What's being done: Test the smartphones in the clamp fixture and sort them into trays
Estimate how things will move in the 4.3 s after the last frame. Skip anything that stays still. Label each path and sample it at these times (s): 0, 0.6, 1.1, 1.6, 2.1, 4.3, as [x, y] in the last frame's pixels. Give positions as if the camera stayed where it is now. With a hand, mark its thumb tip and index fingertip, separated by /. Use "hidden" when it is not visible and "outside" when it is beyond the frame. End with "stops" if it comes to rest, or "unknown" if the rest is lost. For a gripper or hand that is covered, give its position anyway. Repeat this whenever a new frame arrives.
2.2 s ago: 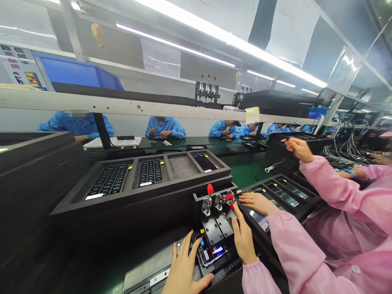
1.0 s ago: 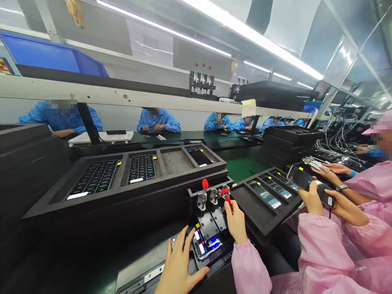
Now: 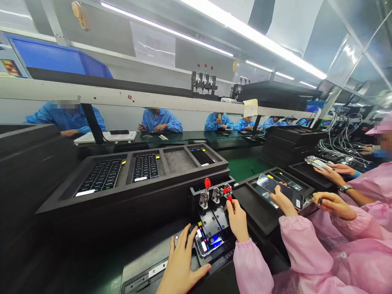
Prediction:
smartphone with yellow tag: [209, 239] [209, 240] [187, 253] [148, 277] [151, 277] [177, 163]
smartphone with yellow tag: [202, 156] [202, 156] [202, 156] [202, 156] [202, 156] [201, 131]
black sliding phone holder: [211, 252] [210, 252] [188, 263] [147, 287] stops
red-handled toggle clamp: [230, 198] [230, 199] [239, 187] stops
left hand: [202, 262]/[198, 227] [204, 264]/[198, 228] [174, 285]/[171, 239] [99, 291]/[109, 262] [101, 289]/[113, 261] [99, 287]/[114, 263]
right hand: [228, 202]/[226, 206] [230, 202]/[228, 208] [205, 237]/[203, 244] [178, 252]/[174, 250] [183, 252]/[169, 235] [202, 123]/[202, 126]

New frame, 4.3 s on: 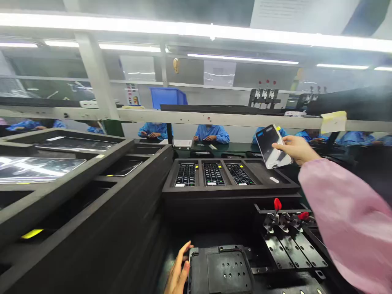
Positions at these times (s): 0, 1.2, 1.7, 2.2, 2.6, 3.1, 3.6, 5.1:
smartphone with yellow tag: [273, 147] [221, 272] [222, 274] [248, 273] [252, 272] [252, 271] stops
black sliding phone holder: [220, 272] [220, 272] [220, 272] [250, 287] [256, 285] [255, 283] [252, 280] [252, 280]
red-handled toggle clamp: [277, 204] [277, 204] [277, 204] [277, 204] [277, 204] [289, 236] [275, 233] [276, 230]
left hand: [186, 258]/[189, 244] [202, 247]/[205, 252] [204, 251]/[205, 253] [241, 256]/[243, 258] [237, 256]/[240, 265] [230, 246]/[230, 255] [235, 263]/[232, 235] [230, 251]/[231, 236]
right hand: [274, 140]/[271, 142] [221, 271]/[220, 239] unknown

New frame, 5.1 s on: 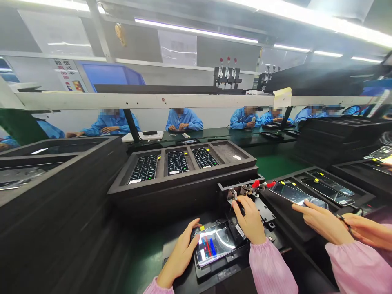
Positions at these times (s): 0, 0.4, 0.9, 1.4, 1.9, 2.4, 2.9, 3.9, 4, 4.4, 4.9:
smartphone with yellow tag: [215, 244] [215, 244] [215, 244] [215, 244] [215, 244] [215, 244] [215, 244] [217, 243] [222, 240] stops
black sliding phone holder: [217, 253] [217, 253] [217, 253] [217, 253] [217, 253] [217, 253] [217, 253] [220, 253] [226, 249] stops
red-handled toggle clamp: [237, 203] [237, 203] [236, 204] [235, 206] [235, 206] [235, 206] [235, 207] [237, 180] stops
red-handled toggle clamp: [255, 185] [255, 185] [255, 185] [255, 185] [255, 185] [255, 185] [255, 185] [255, 185] [257, 184] [256, 202] [247, 201]
left hand: [198, 234]/[199, 220] [198, 234]/[200, 221] [198, 234]/[200, 221] [198, 234]/[200, 221] [199, 234]/[200, 221] [198, 234]/[200, 221] [198, 234]/[201, 222] [205, 275]/[201, 227] [215, 272]/[210, 225] stops
right hand: [235, 204]/[234, 200] [235, 204]/[234, 200] [232, 205]/[234, 202] [230, 206]/[236, 208] [230, 206]/[237, 210] [230, 205]/[237, 209] [230, 205]/[238, 214] [250, 198]/[254, 212] [259, 191]/[262, 188] [260, 210]/[255, 203] [289, 211]/[272, 205]

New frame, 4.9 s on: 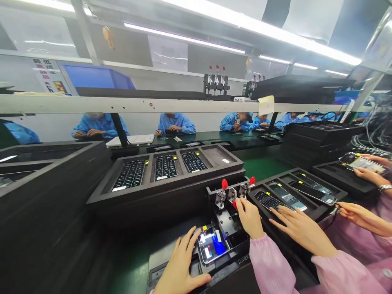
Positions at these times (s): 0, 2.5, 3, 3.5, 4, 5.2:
smartphone with yellow tag: [212, 243] [212, 243] [221, 240] [227, 239] stops
black sliding phone holder: [216, 252] [216, 252] [227, 250] [231, 250] stops
red-handled toggle clamp: [235, 204] hidden [243, 189] stops
red-handled toggle clamp: [252, 181] [252, 181] [253, 184] [247, 199] stops
left hand: [205, 277]/[201, 232] [208, 278]/[201, 231] [218, 271]/[210, 228] [223, 265]/[217, 230] [221, 265]/[215, 226] unknown

